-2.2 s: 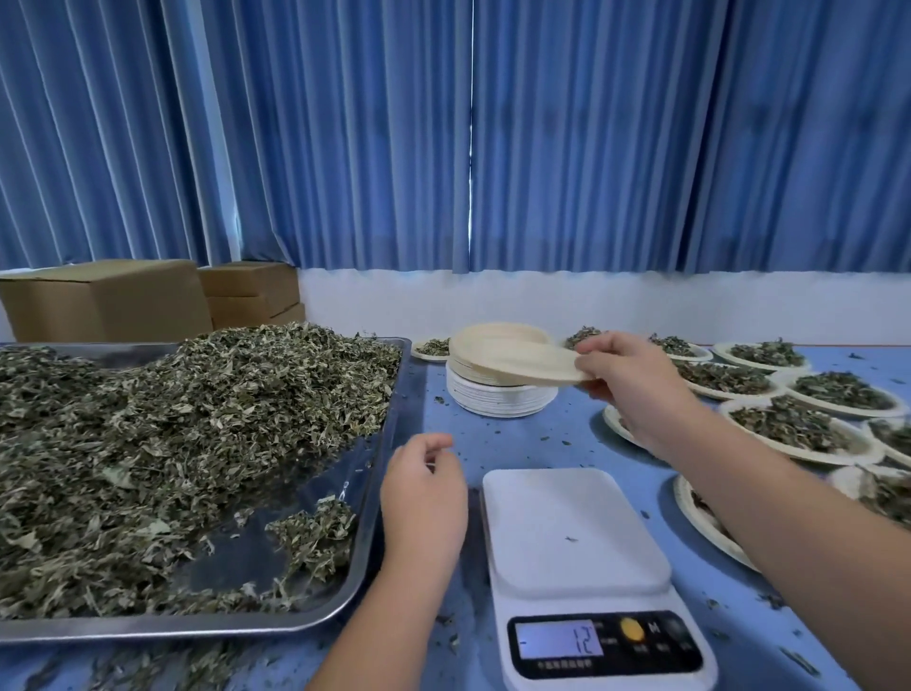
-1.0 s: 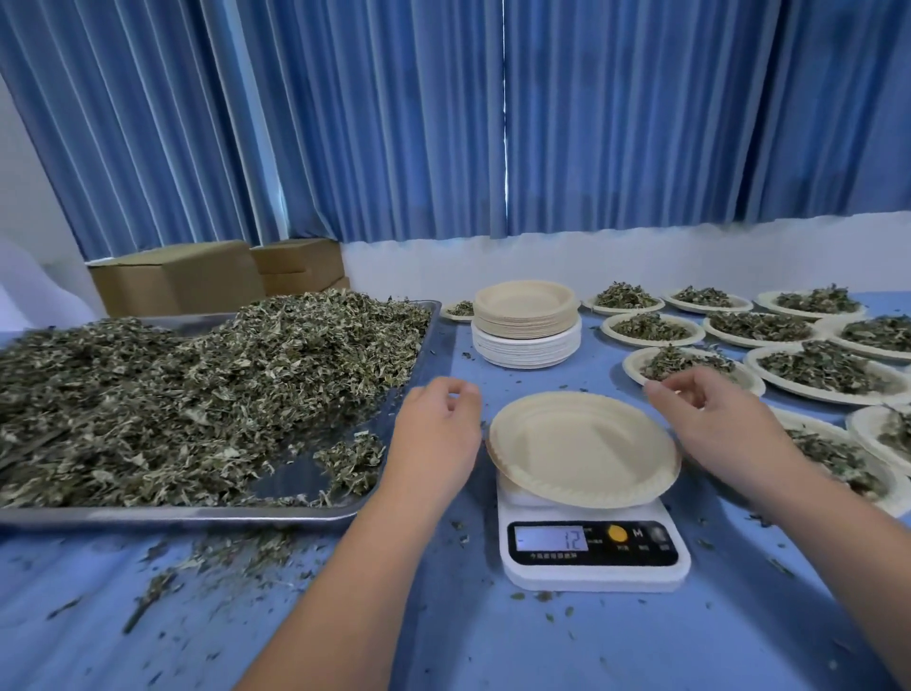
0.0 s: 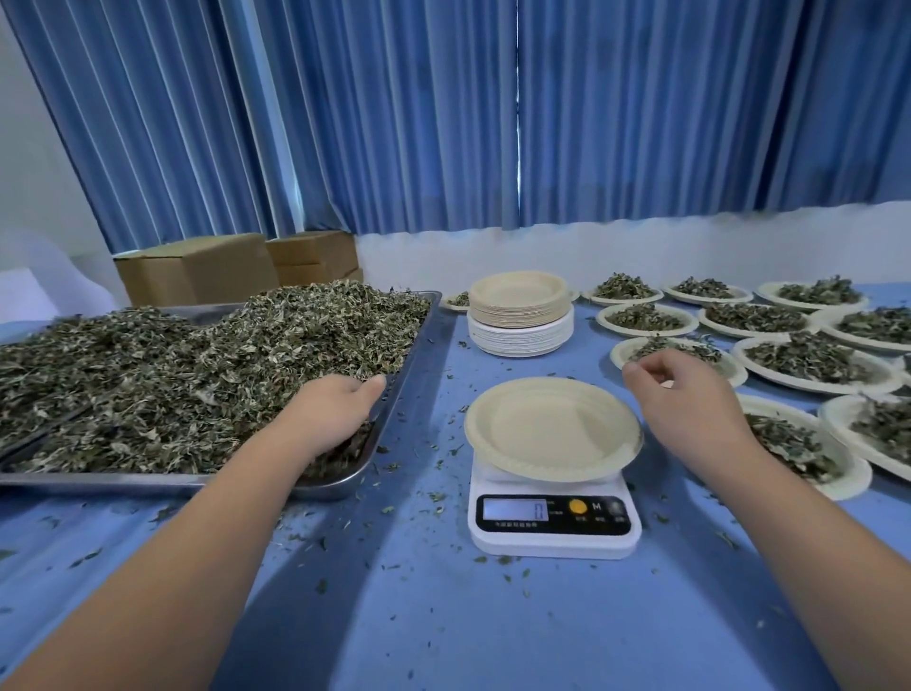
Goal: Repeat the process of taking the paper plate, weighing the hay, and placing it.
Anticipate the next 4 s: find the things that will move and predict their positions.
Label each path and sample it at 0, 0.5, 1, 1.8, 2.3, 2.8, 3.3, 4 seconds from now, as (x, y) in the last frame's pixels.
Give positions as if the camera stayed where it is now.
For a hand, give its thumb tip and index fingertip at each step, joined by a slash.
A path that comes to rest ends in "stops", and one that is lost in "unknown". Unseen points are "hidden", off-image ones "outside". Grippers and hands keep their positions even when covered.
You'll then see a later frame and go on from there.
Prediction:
handful of dried hay: (339, 449) (343, 453) (347, 458) (415, 351) (554, 431) (549, 426) (549, 426) hidden
left hand: (381, 370)/(366, 405) (389, 419)/(375, 432) (392, 463)/(358, 456) (441, 323)/(442, 347) (610, 387)/(593, 376) (499, 351)/(520, 350) (443, 345)/(464, 355) (244, 377)/(255, 393)
right hand: (628, 361)/(627, 376) (623, 367)/(619, 378) (628, 367)/(623, 381) (632, 362)/(625, 380) (627, 364)/(620, 378) (626, 361)/(620, 379) (603, 358)/(594, 383) (272, 353)/(288, 322)

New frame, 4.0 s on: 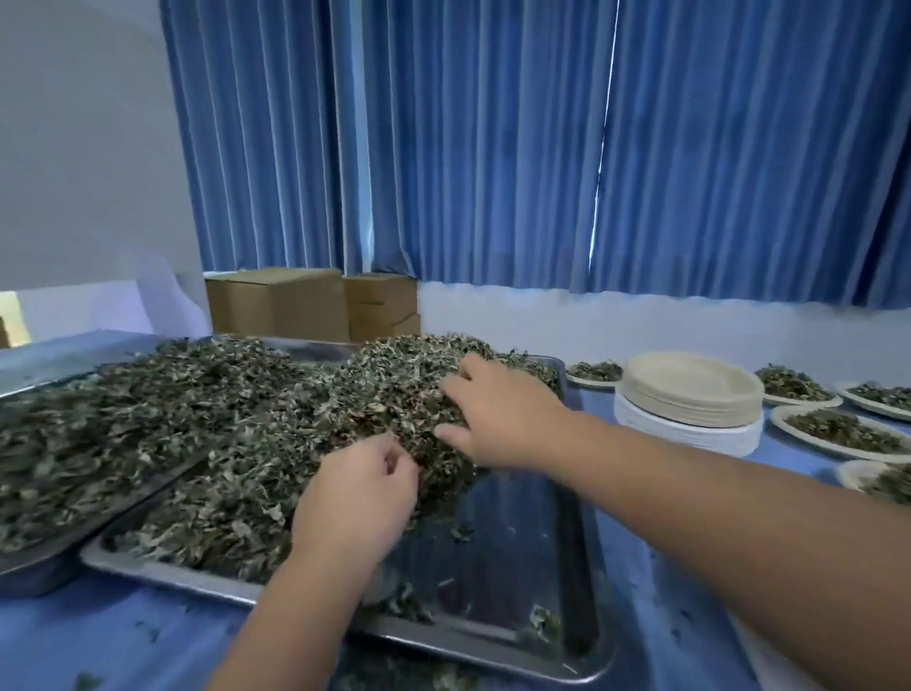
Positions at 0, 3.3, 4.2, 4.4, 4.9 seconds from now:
left hand: (399, 454)/(409, 476) (330, 394)/(372, 414) (616, 573)/(557, 569) (643, 595)/(568, 575) (620, 570)/(555, 555)
right hand: (431, 425)/(443, 386) (365, 497)/(362, 484) outside outside outside

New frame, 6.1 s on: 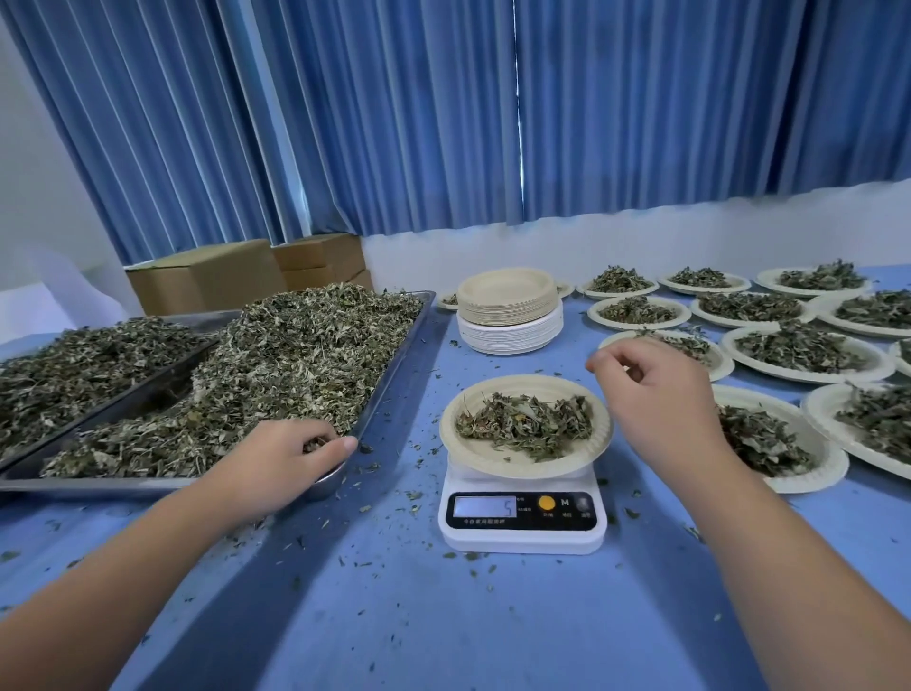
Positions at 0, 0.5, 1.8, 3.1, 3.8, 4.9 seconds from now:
handful of dried hay: (316, 443) (320, 350) (521, 397) (513, 404) hidden hidden
pinch of dried hay: hidden hidden hidden (479, 384) (503, 391) (504, 360)
left hand: (353, 435)/(337, 462) (348, 337)/(341, 368) (534, 301)/(549, 335) (373, 369)/(376, 365) (532, 376)/(534, 365) (496, 354)/(513, 345)
right hand: (601, 357)/(589, 380) (600, 355)/(585, 372) (591, 354)/(585, 375) (614, 374)/(599, 387) (603, 372)/(593, 388) (608, 361)/(600, 382)

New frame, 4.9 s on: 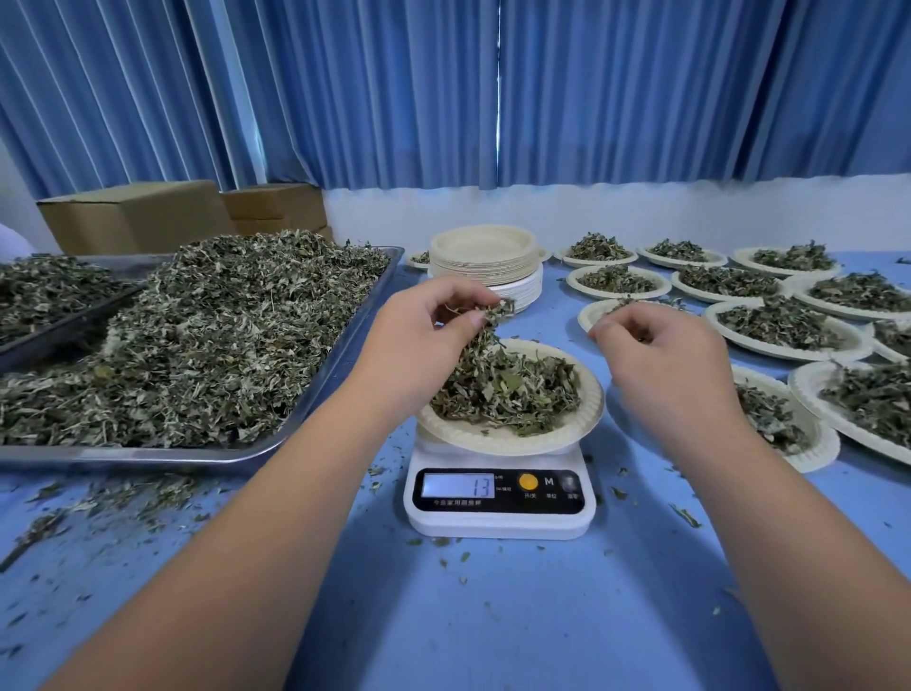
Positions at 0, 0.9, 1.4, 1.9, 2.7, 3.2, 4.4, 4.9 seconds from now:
beige paper plate: (510, 398) (510, 398) (510, 398) (507, 396) (704, 405) outside outside outside
left hand: (480, 311)/(502, 300) (337, 275)/(356, 258) (348, 308)/(341, 288) (425, 347)/(406, 384) (581, 364)/(625, 341) outside unknown
right hand: (606, 326)/(595, 349) (604, 329)/(592, 348) (607, 337)/(592, 353) (595, 356)/(588, 348) (841, 391)/(838, 368) unknown

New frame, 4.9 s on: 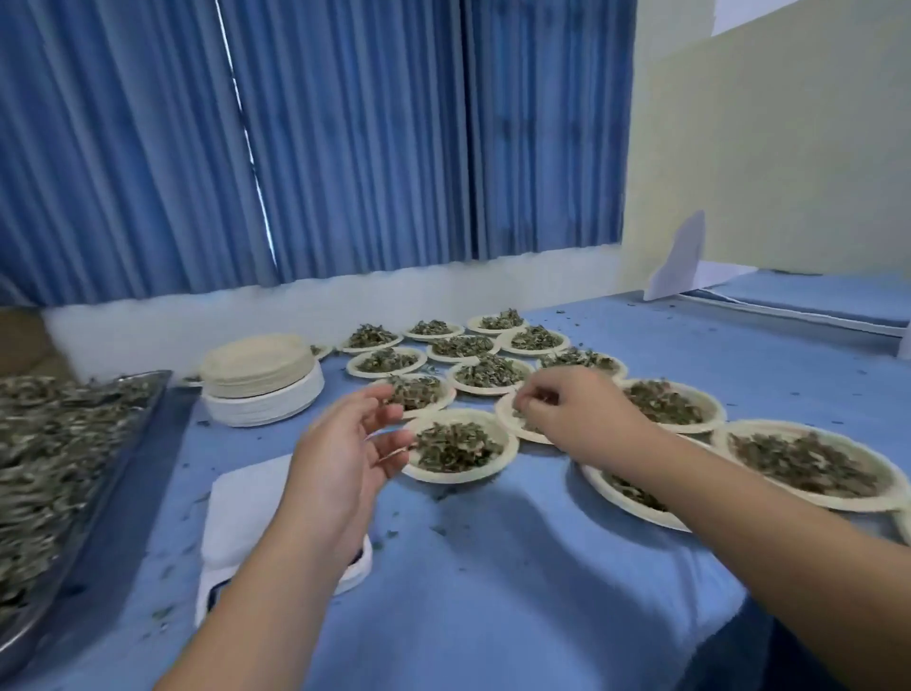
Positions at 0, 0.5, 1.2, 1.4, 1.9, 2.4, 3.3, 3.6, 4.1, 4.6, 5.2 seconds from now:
beige paper plate: (255, 358) (255, 358) (255, 358) (255, 358) (246, 351) (239, 358) (238, 359) (239, 358) (240, 346) (241, 345) (258, 463)
left hand: (376, 401)/(396, 391) (161, 470)/(183, 468) (178, 478)/(194, 480) (177, 478)/(194, 478) (176, 486)/(188, 475) (180, 487)/(190, 474) (180, 485)/(192, 473) (179, 485)/(191, 472) (179, 484)/(188, 470) (181, 485)/(190, 471) (132, 458)/(183, 460)
right hand: (529, 401)/(514, 414) (280, 403)/(269, 381) (246, 367)/(250, 378) (251, 365)/(246, 382) (247, 354)/(243, 362) (253, 366)/(251, 380) (245, 372)/(253, 378) (244, 376)/(254, 373) (244, 348)/(243, 344) (241, 334)/(240, 339) (298, 429)/(288, 419)

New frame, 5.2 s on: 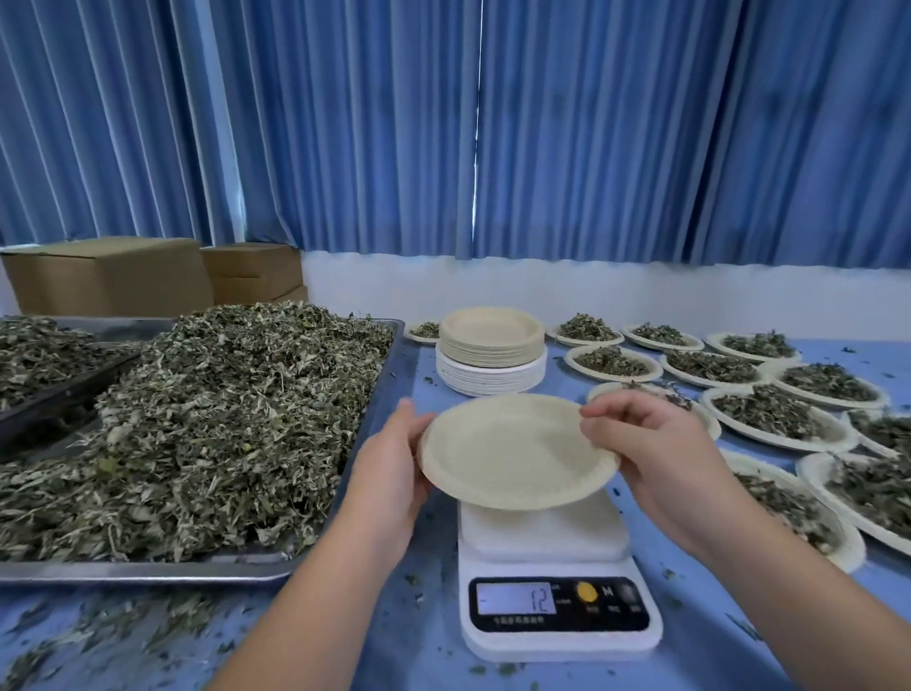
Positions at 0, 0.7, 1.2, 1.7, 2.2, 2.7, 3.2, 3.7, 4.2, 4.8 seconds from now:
beige paper plate: (520, 450) (552, 497) stops
handful of dried hay: hidden hidden hidden hidden hidden (295, 514) (326, 410) (595, 442) (564, 495) (564, 495)
left hand: (414, 407)/(453, 423) (447, 442)/(453, 444) (374, 425)/(341, 429) (366, 457)/(310, 476) (374, 492)/(320, 498) (352, 456)/(306, 501) (373, 376)/(348, 426) (639, 448)/(599, 429) (515, 417)/(490, 406) (376, 460)/(338, 484)
right hand: (580, 429)/(578, 416) (610, 431)/(600, 436) (622, 425)/(622, 452) (627, 423)/(624, 453) (628, 422)/(625, 454) (629, 423)/(626, 458) (640, 420)/(637, 454) (641, 423)/(637, 452) (640, 423)/(634, 453) (634, 429)/(631, 459)

